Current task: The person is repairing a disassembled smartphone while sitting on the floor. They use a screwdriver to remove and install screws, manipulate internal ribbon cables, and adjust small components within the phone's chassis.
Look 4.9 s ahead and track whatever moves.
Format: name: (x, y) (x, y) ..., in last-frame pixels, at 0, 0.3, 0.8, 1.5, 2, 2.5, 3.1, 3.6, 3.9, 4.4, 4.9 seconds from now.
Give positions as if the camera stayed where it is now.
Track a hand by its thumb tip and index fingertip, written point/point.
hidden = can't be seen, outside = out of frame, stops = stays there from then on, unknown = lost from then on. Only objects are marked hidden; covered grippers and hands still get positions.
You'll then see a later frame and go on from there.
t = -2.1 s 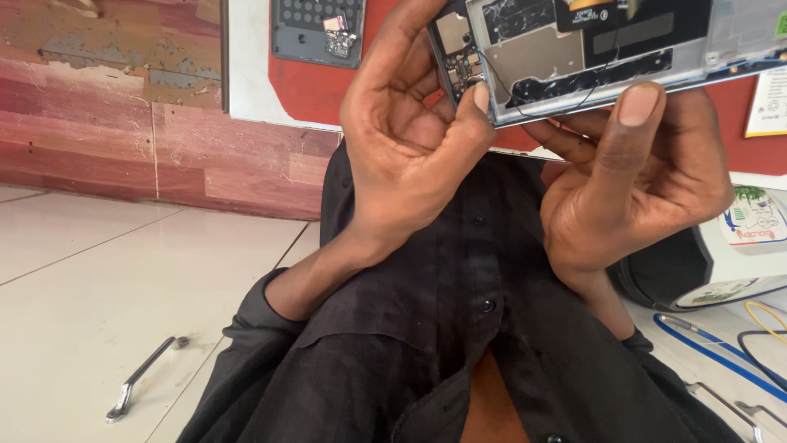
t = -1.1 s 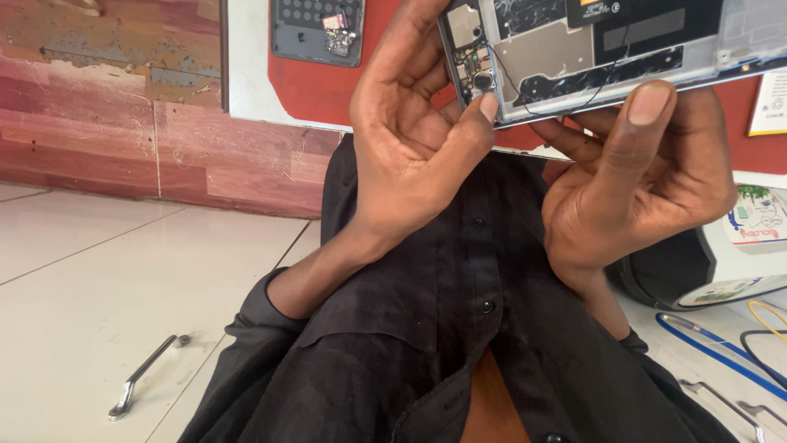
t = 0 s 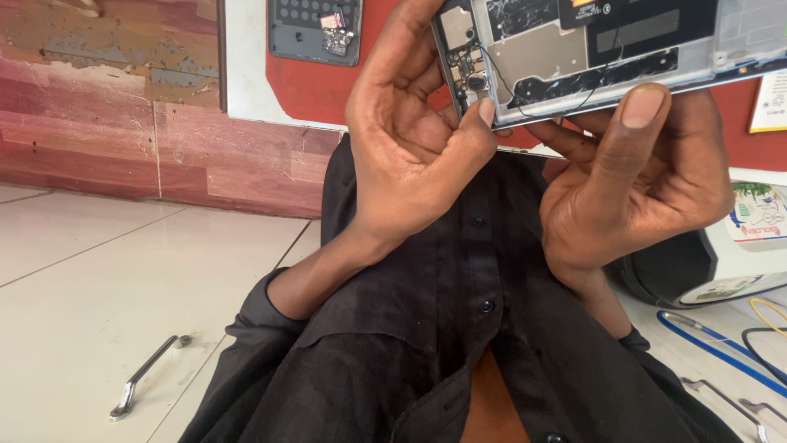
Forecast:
open smartphone chassis: (615, 34) (615, 36) (609, 45) (622, 47) (614, 33) (605, 27) (623, 48) (611, 48) (616, 39) (586, 19) (559, 12)
left hand: (486, 105)/outside (485, 109)/outside (481, 108)/outside (488, 118)/outside (494, 98)/outside (487, 94)/outside (491, 106)/(459, 12) (492, 102)/outside (491, 82)/outside (488, 73)/outside (478, 66)/outside
right hand: (652, 98)/(605, 90) (649, 100)/(602, 87) (629, 112)/(592, 98) (660, 113)/(614, 109) (665, 96)/(603, 96) (654, 94)/(598, 88) (663, 115)/(623, 90) (644, 125)/(606, 95) (674, 96)/(620, 90) (575, 86)/(655, 43) (532, 131)/(548, 103)

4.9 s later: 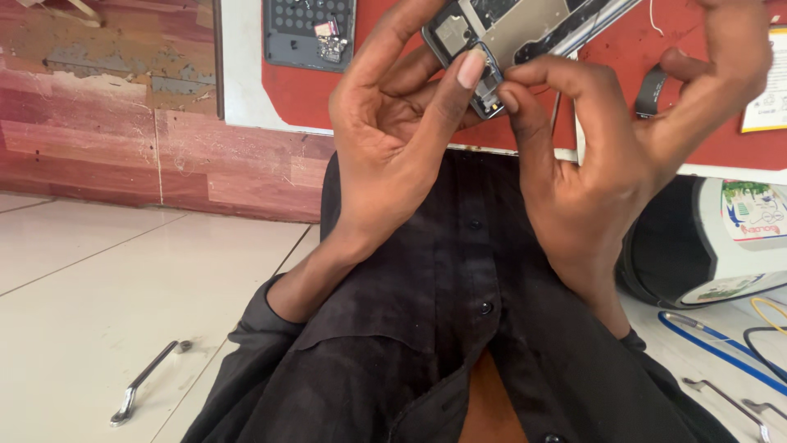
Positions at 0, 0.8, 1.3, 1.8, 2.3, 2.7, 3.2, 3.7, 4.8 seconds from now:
open smartphone chassis: (547, 15) (528, 18) (521, 21) (522, 26) (524, 31) (543, 39) (545, 41) (555, 50) (561, 49)
left hand: (468, 69)/outside (457, 70)/(436, 8) (468, 82)/outside (462, 85)/outside (453, 92)/(424, 7) (472, 98)/(446, 10) (457, 86)/(447, 13) (456, 80)/(452, 26) (465, 88)/(461, 25)
right hand: (525, 133)/(540, 104) (526, 99)/(526, 96) (503, 108)/(518, 91) (494, 109)/(505, 98) (484, 119)/(498, 104) (487, 116)/(489, 84) (495, 110)/(492, 89) (478, 105)/(479, 79) (488, 105)/(501, 86)

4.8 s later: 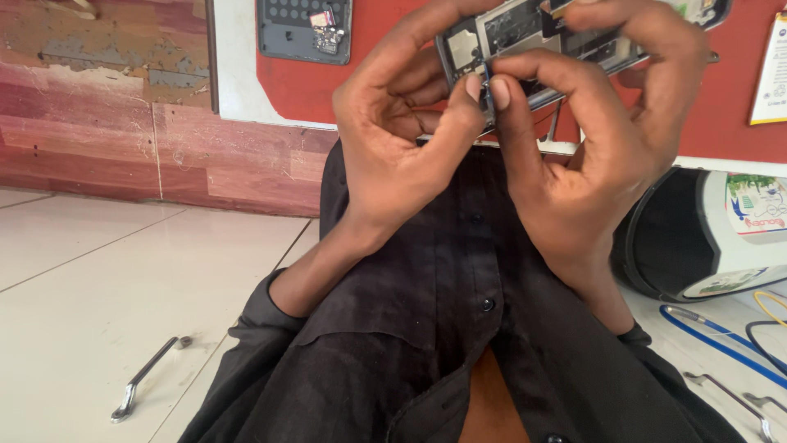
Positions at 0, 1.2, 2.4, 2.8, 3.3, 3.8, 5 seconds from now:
open smartphone chassis: (572, 39) (552, 35) (548, 49) (548, 53) (551, 58) (549, 111) outside
left hand: (472, 80)/(469, 15) (476, 82)/(466, 8) (476, 73)/(481, 7) (481, 74)/(485, 12) (501, 73)/outside (508, 155)/(516, 78) outside
right hand: (496, 98)/(508, 79) (520, 120)/(530, 111) (531, 84)/(550, 77) (539, 80)/(566, 66) (572, 46)/(600, 32) outside/(777, 12) outside

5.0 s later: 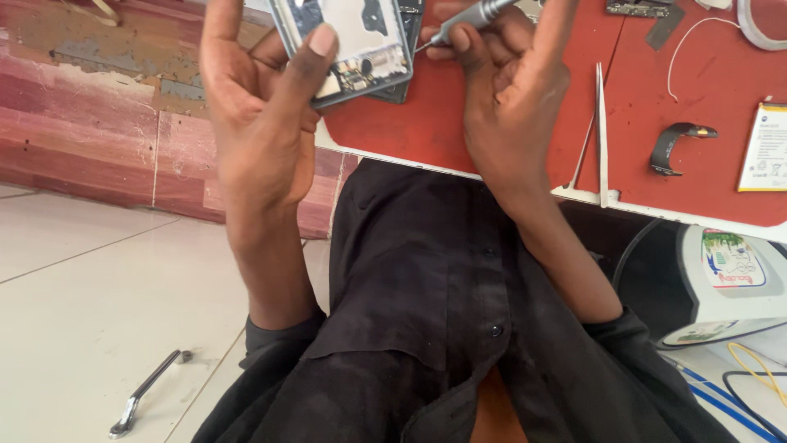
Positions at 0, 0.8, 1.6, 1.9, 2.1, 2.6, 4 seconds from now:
open smartphone chassis: (342, 27) (360, 24) (489, 52) (488, 55) (488, 56) (478, 68) (481, 72)
silver precision screwdriver: (487, 11) (546, 18) (578, 72) (576, 71) (576, 70) (576, 85) (581, 86)
left hand: (324, 36)/outside (350, 47)/outside (474, 78)/(441, 3) (472, 75)/outside (478, 78)/outside (485, 89)/outside (470, 100)/outside
right hand: (460, 29)/outside (529, 27)/outside (548, 78)/(638, 30) (552, 75)/(641, 29) (555, 73)/(642, 29) (550, 88)/(652, 49) (563, 86)/(647, 48)

